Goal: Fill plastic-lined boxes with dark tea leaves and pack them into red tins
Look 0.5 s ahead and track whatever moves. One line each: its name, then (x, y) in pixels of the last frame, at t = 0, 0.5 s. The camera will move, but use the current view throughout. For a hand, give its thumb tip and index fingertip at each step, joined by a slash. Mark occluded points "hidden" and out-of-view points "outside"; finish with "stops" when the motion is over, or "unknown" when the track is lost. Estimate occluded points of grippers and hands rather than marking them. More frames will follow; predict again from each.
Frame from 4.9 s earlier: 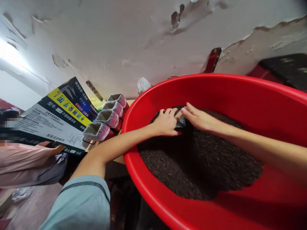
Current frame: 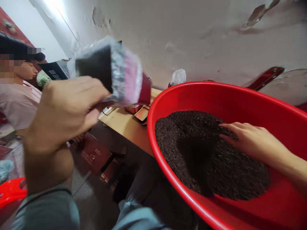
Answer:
plastic-lined red box: (111, 73) (204, 118)
left hand: (105, 102)/(110, 102) (194, 124)/(195, 126)
right hand: (219, 132)/(218, 125) (227, 135)/(226, 130)

